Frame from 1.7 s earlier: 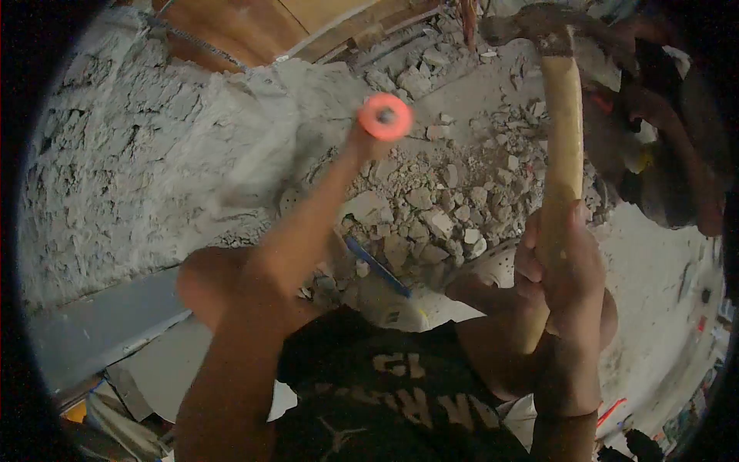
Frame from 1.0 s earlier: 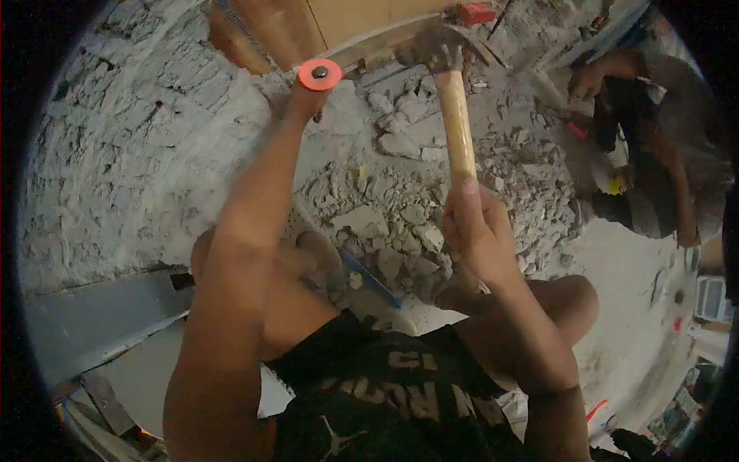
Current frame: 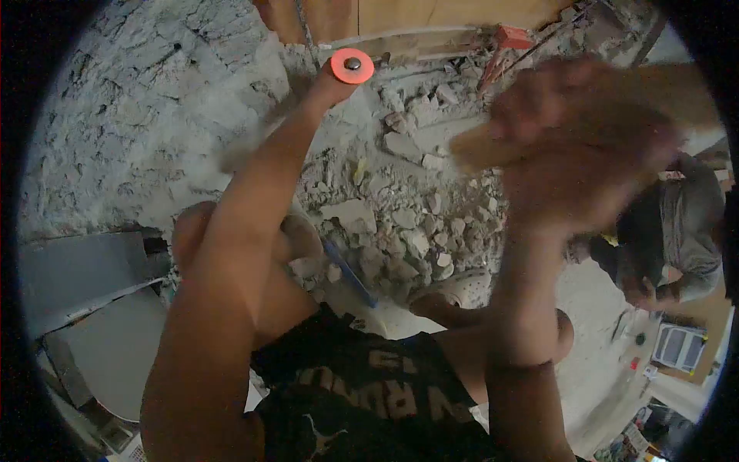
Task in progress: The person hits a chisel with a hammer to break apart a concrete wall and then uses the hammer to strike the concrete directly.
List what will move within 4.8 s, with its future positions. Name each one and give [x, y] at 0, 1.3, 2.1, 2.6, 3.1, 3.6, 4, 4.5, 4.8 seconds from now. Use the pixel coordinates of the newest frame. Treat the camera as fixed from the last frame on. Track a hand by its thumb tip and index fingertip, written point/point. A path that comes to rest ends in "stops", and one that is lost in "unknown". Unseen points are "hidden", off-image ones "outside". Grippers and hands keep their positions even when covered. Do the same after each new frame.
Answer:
chisel with orange hand guard: [351, 67] [349, 74] [399, 133] [385, 100] [380, 98] [381, 140] [333, 157] [355, 165] [356, 175]
wooden-handled claw hammer: [652, 102] [438, 105] [504, 124] [581, 245] [520, 142] [606, 143] [520, 197] hidden hidden
left hand: [361, 73]/[355, 60] [354, 80]/[347, 63] [404, 135]/[405, 119] [391, 109]/[390, 86] [391, 99]/[392, 86] [395, 160]/[430, 129] [360, 188]/[380, 152] [373, 188]/[391, 160] [368, 194]/[383, 166]
right hand: [637, 111]/[557, 85] [410, 138]/[403, 157] [468, 156]/[471, 163] [506, 193]/[517, 191] [472, 165]/[471, 177] [580, 203]/[573, 188] [540, 255]/[550, 238] [456, 271]/[460, 257] [439, 280]/[436, 271]

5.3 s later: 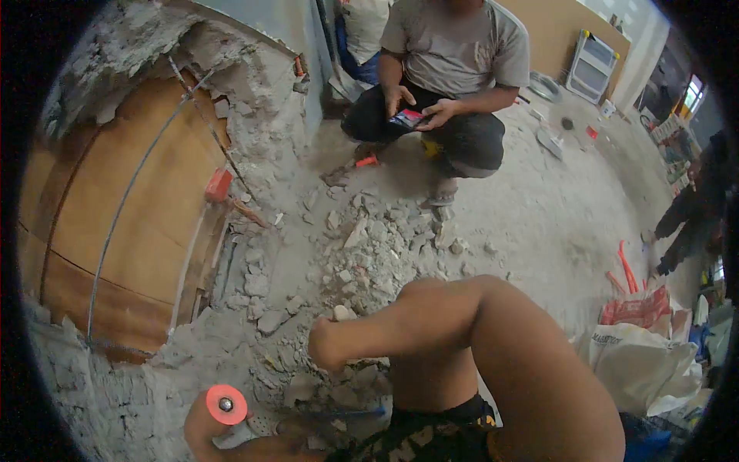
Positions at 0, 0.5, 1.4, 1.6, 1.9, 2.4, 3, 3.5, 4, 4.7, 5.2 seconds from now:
chisel with orange hand guard: [226, 404] [236, 402] [233, 410] [249, 426] [279, 430] [282, 423] [283, 417] [286, 414] [289, 409] [216, 340] [190, 329]
wooden-handled claw hammer: hidden hidden [336, 369] [334, 378] [335, 377] [323, 374] [324, 372] [327, 370] [326, 369] [307, 330] [170, 270]
left hand: [240, 404]/[233, 386] [244, 404]/[237, 386] [260, 420]/[254, 405] [276, 420]/[271, 411] [303, 432]/[299, 426] [299, 422]/[297, 412] [300, 426]/[295, 416] [298, 415]/[296, 408] [299, 415]/[297, 406] [230, 335]/[219, 328] [205, 319]/[194, 316]
right hand: [339, 363]/[332, 355] [356, 371]/[350, 366] [349, 365]/[348, 361] [347, 372]/[342, 366] [348, 368]/[340, 360] [342, 373]/[332, 356] [344, 370]/[335, 357] [349, 366]/[336, 365] [349, 367]/[341, 357] [323, 331]/[319, 310] [188, 318]/[207, 317]

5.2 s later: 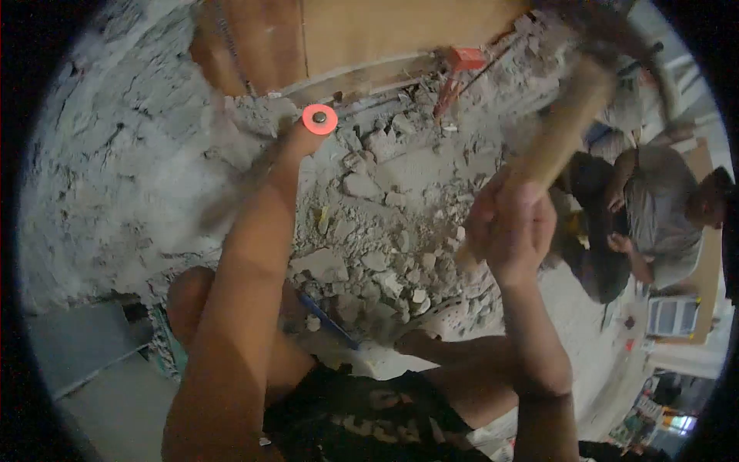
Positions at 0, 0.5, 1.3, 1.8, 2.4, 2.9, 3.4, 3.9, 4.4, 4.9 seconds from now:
wooden-handled claw hammer: [560, 133] [345, 151] [388, 148] [357, 157] [365, 154] [527, 41] [404, 124] [352, 163] [384, 138] [457, 88]
left hand: [329, 125]/[318, 110] [334, 129]/[330, 111] [327, 126]/[322, 116] [331, 119]/[324, 108] [328, 126]/[321, 117] [325, 125]/[320, 116] [321, 133]/[319, 125] [353, 276]/[356, 273] [289, 299]/[290, 275] [275, 337]/[263, 314]
right hand: [503, 180]/[481, 189] [347, 175]/[357, 193] [392, 168]/[384, 196] [359, 171]/[359, 195] [359, 175]/[360, 184] [527, 68]/[510, 56] [401, 159]/[392, 182] [363, 176]/[363, 193] unknown

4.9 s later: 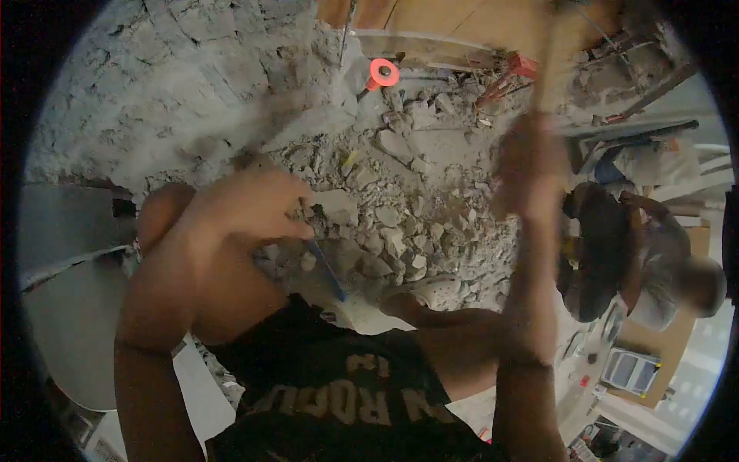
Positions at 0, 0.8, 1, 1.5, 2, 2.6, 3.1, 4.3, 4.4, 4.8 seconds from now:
chisel with orange hand guard: [382, 74] [382, 74] [382, 74] [382, 74] [382, 74] [382, 74] [382, 74] [371, 91] [376, 93] [341, 183]
wooden-handled claw hammer: [552, 75] [505, 65] [480, 83] [447, 109] hidden hidden [399, 133] [398, 191] stops
left hand: [308, 236]/[299, 212] [318, 245]/[314, 216] [315, 258]/[314, 224] [301, 244]/[302, 211] [305, 264]/[311, 222] [297, 278]/[302, 235] [297, 265]/[297, 232] [379, 99]/[374, 88] [383, 102]/[378, 98] [347, 172]/[341, 174]
right hand: [530, 124]/[516, 127] [507, 121]/[496, 139] unknown

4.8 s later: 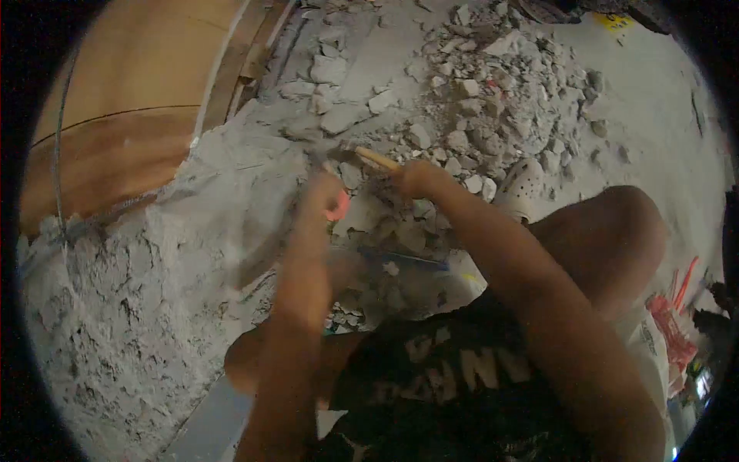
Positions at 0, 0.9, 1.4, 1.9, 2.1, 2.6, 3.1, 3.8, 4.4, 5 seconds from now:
chisel with orange hand guard: [336, 206] [345, 240] [373, 239] [344, 237] [335, 230] [323, 239] [330, 157] [274, 121] [258, 114] [252, 124]
wooden-handled claw hammer: [379, 161] [379, 164] [375, 161] [376, 161] [381, 167] [378, 164] [388, 162] [324, 98] [297, 266] [197, 86]
left hand: [332, 190]/[332, 195] [349, 248]/[351, 232] [389, 237]/[386, 227] [377, 263]/[364, 231] [359, 249]/[339, 222] [344, 228]/[332, 224] [325, 165]/[311, 146] [273, 125]/[254, 114] [255, 118]/[239, 112] [247, 127]/[231, 125]
right hand: [396, 178]/[401, 177] [397, 185]/[399, 180] [393, 181]/[393, 178] [390, 182]/[396, 177] [391, 185]/[404, 184] [387, 184]/[404, 180] [402, 182]/[415, 177] [345, 132]/[362, 161] [362, 230]/[264, 200] [255, 138]/[247, 143]

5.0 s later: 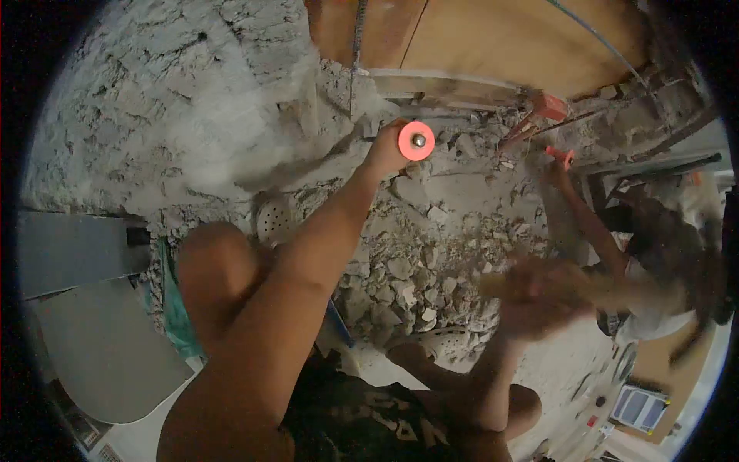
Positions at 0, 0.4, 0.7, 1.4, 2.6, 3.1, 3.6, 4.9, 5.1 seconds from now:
chisel with orange hand guard: [415, 141] [407, 144] [407, 145] [426, 224] [429, 122] [424, 119] [421, 116] stops
wooden-handled claw hammer: [600, 291] [440, 213] [627, 310] [535, 223] [568, 317] [606, 317] [526, 227] [456, 215] [428, 235]
left hand: [421, 144]/[418, 126] [415, 147]/[412, 129] [412, 147]/[409, 128] [427, 225]/[432, 209] [437, 126]/[437, 106] [432, 121]/[429, 102] [429, 121]/[427, 99] [426, 117]/[419, 95] [435, 125]/[426, 99]
right hand: [585, 303]/[555, 270] [432, 242]/[419, 258] [608, 329]/[590, 271] [506, 254]/[480, 251] [484, 252]/[480, 254] [552, 271]/[545, 264] [464, 241]/[469, 236] [431, 245]/[432, 251] [410, 264]/[417, 268]

